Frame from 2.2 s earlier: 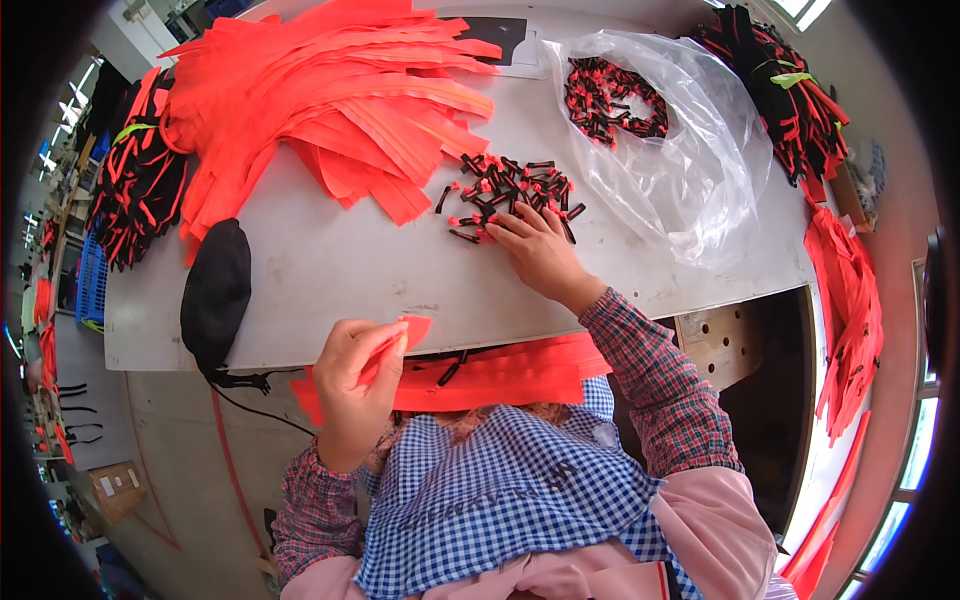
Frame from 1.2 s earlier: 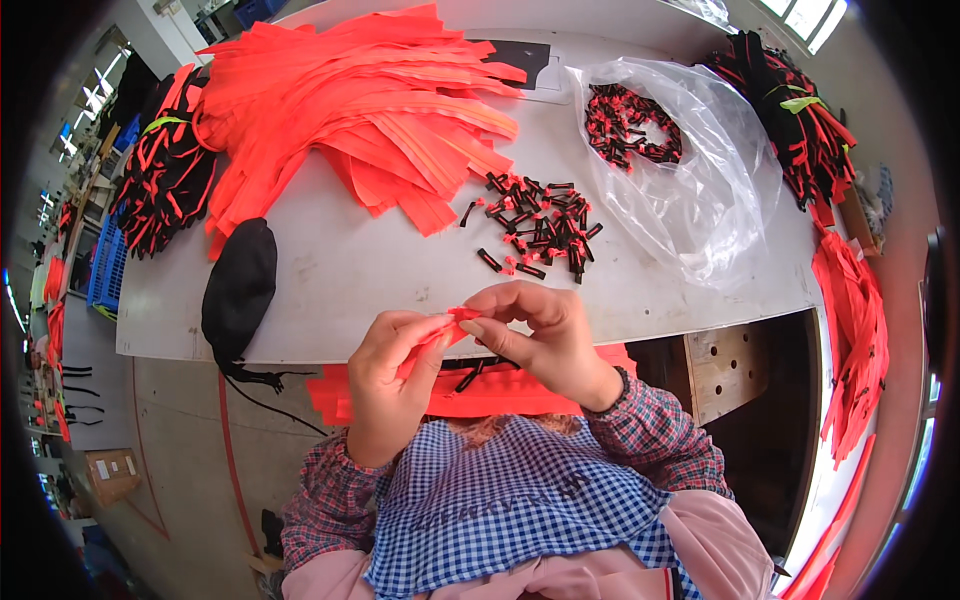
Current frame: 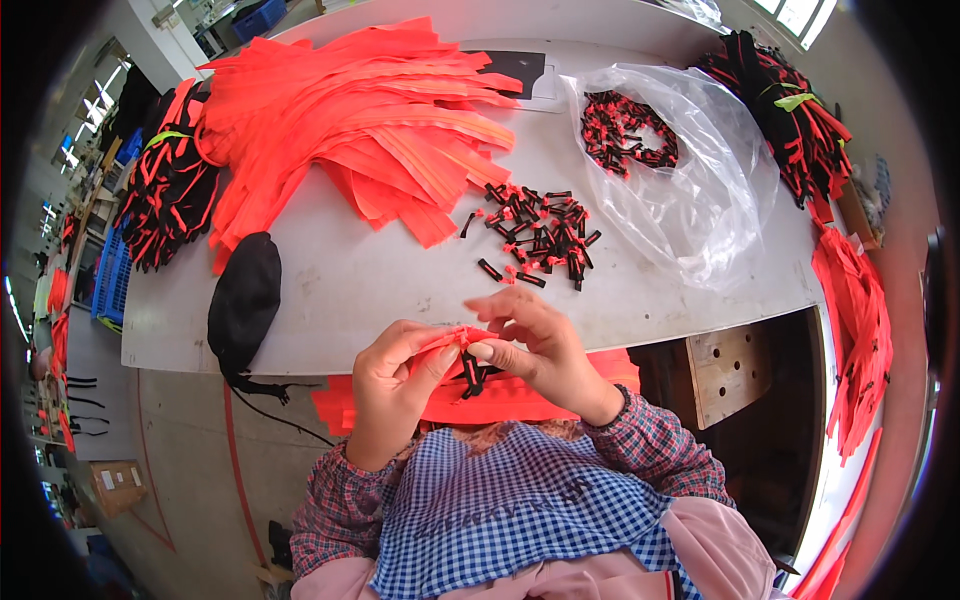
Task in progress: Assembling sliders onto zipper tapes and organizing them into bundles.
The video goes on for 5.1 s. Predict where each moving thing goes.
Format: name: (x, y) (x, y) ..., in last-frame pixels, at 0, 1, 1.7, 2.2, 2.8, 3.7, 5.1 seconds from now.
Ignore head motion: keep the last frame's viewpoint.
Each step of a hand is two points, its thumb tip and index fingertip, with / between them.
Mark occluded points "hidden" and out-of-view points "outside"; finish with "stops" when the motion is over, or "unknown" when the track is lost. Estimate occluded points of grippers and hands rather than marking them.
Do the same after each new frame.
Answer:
orange-red zipper tape: (446, 360) (433, 373) (446, 401) (448, 400) (448, 396) (433, 392) (457, 204)
red slider with black pull tab: (471, 364) (458, 388) (453, 400) (456, 398) (459, 393) (475, 389) (423, 333)
left hand: (452, 350)/(456, 334) (452, 372)/(462, 338) (447, 399)/(453, 379) (448, 395)/(458, 379) (452, 396)/(457, 378) (463, 349)/(457, 347) (357, 292)/(368, 230)
right hand: (479, 341)/(470, 325) (465, 363)/(459, 362) (463, 413)/(458, 385) (469, 410)/(461, 388) (463, 407)/(461, 390) (453, 336)/(465, 333) (411, 318)/(401, 299)

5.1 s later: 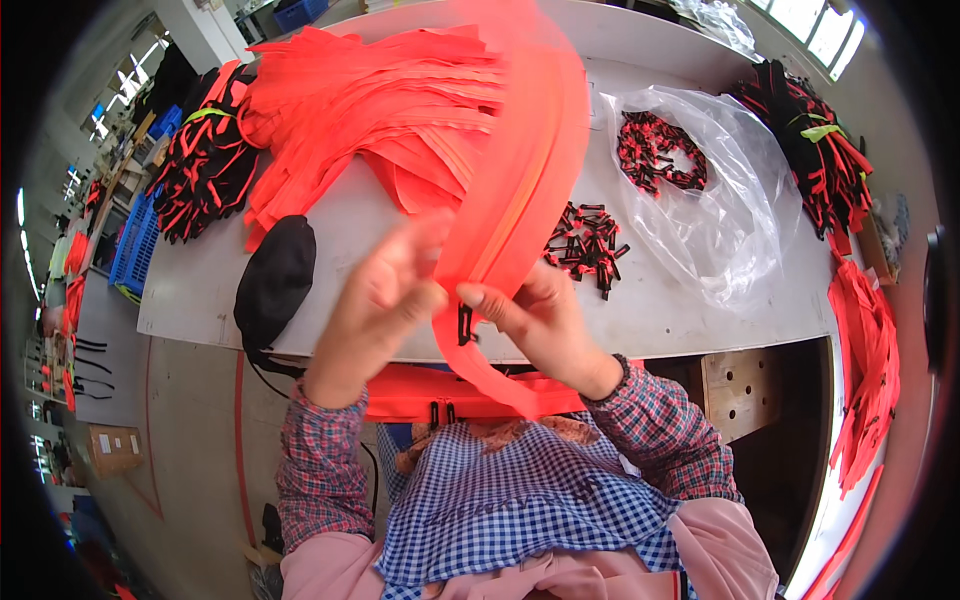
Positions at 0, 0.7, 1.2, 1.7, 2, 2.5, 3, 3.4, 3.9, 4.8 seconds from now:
orange-red zipper tape: (513, 202) (606, 270) (529, 398) (520, 396) stops
orange-red zipper tape: hidden hidden hidden hidden hidden hidden hidden hidden (430, 99) (465, 315)
red slider with black pull tab: (465, 321) (522, 384) (495, 392) (479, 396) stops
left hand: (428, 264)/(438, 212) (528, 352)/(531, 335) (439, 404)/(446, 374) (456, 390)/(461, 357) (452, 380)/(460, 347) (464, 351)/(474, 320) (441, 291)/(446, 261) (393, 139)/(383, 118) (363, 102)/(357, 99) (461, 284)/(455, 262)
right hand: (461, 301)/(452, 284) (709, 228)/(688, 201) (637, 409)/(629, 418) (543, 288)/(541, 263) (529, 250)/(523, 225) (564, 261)/(563, 230) (559, 272)/(555, 241) (586, 274)/(588, 243) (611, 295)/(609, 279) (458, 317)/(445, 307)

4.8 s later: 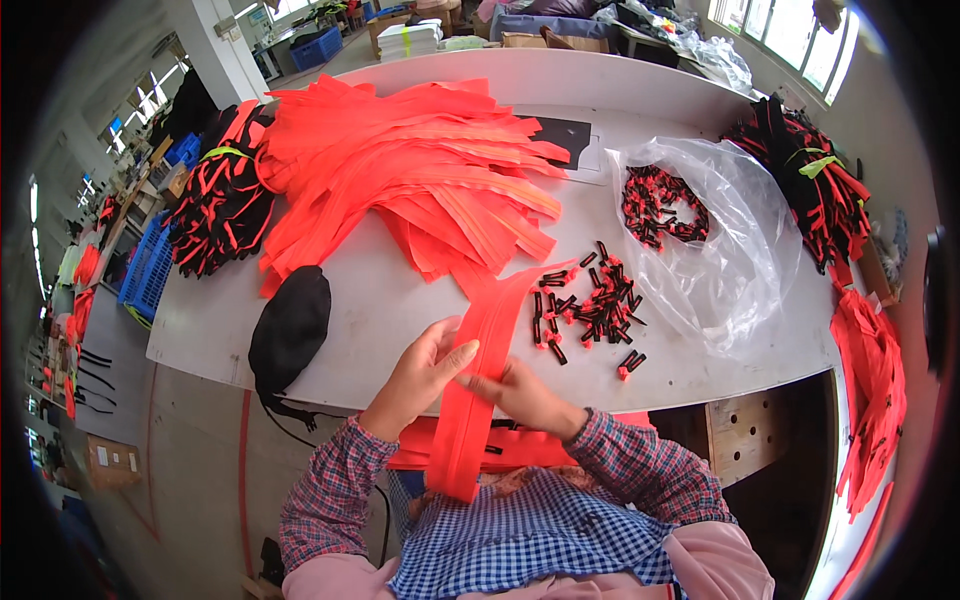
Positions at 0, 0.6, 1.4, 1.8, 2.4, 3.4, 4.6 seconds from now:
orange-red zipper tape: (474, 375) (485, 416) (520, 460) (531, 454) (524, 430) (533, 436) (536, 441)
red slider with black pull tab: (634, 364) (634, 364) (634, 364) (634, 364) (631, 347) (552, 414) (535, 433)
left hand: (471, 347)/(465, 325) (493, 404)/(496, 370) (518, 414)/(521, 406) (535, 423)/(536, 405) (514, 398)/(509, 381) (535, 406)/(540, 394) (529, 409)/(544, 390)
right hand: (467, 377)/(455, 367) (495, 433)/(489, 416) (531, 420)/(534, 420) (547, 396)/(544, 409) (629, 345)/(625, 343) (563, 396)/(557, 384) (552, 414)/(550, 416)

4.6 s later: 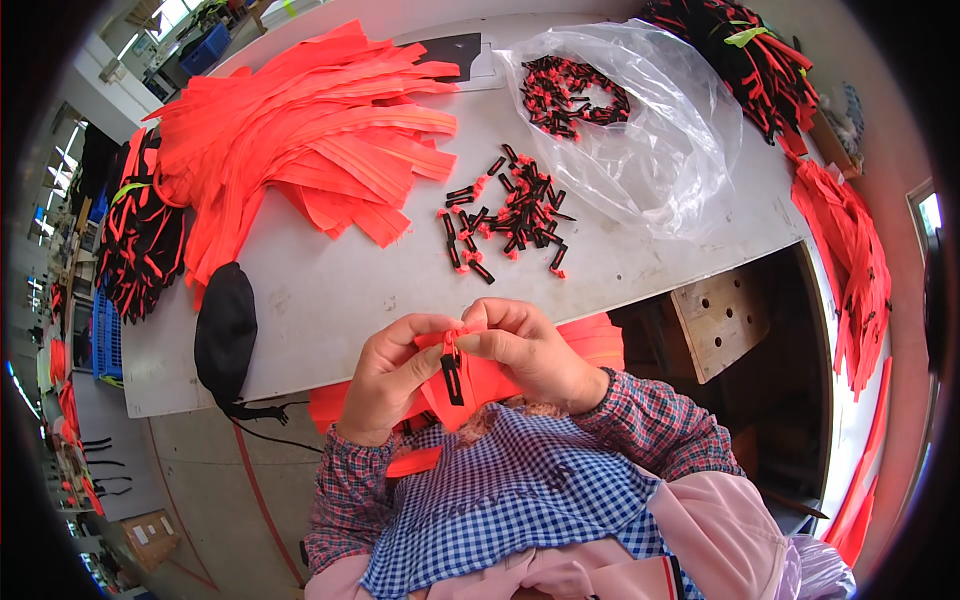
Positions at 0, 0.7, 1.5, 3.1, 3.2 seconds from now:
left hand: (438, 348)/(452, 322) (444, 356)/(453, 324) (457, 380)/(447, 362) (466, 391)/(463, 373) (466, 392)/(464, 373)
right hand: (467, 348)/(466, 350) (466, 348)/(461, 345) (463, 390)/(466, 362) (468, 401)/(477, 381) (468, 403)/(476, 382)

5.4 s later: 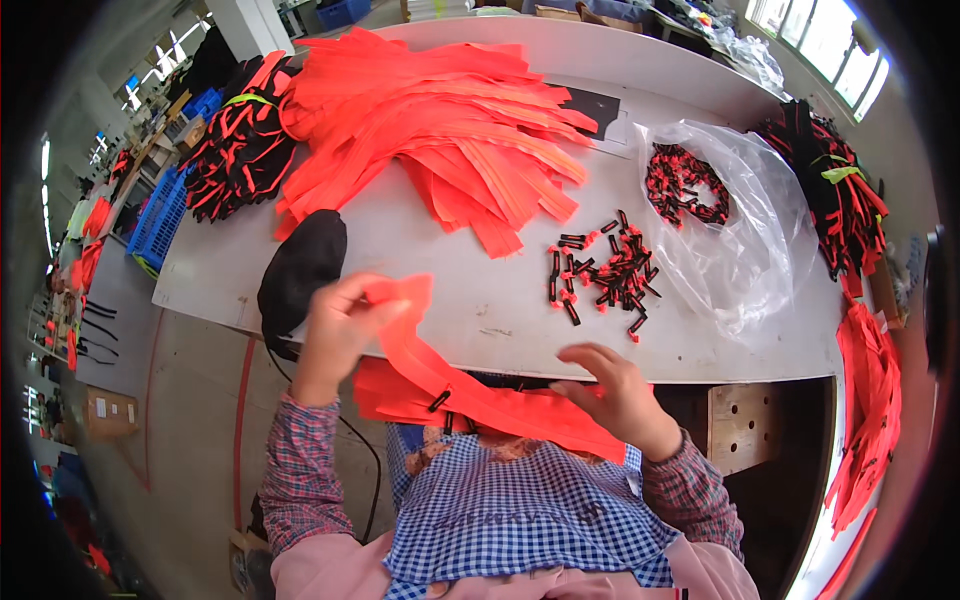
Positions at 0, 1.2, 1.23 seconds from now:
orange-red zipper tape: (473, 399) (537, 391) (535, 388)
left hand: (396, 307)/(394, 287) (516, 374)/(523, 360) (510, 369)/(518, 353)
right hand: (561, 387)/(565, 357) (541, 345)/(532, 364) (542, 346)/(533, 364)

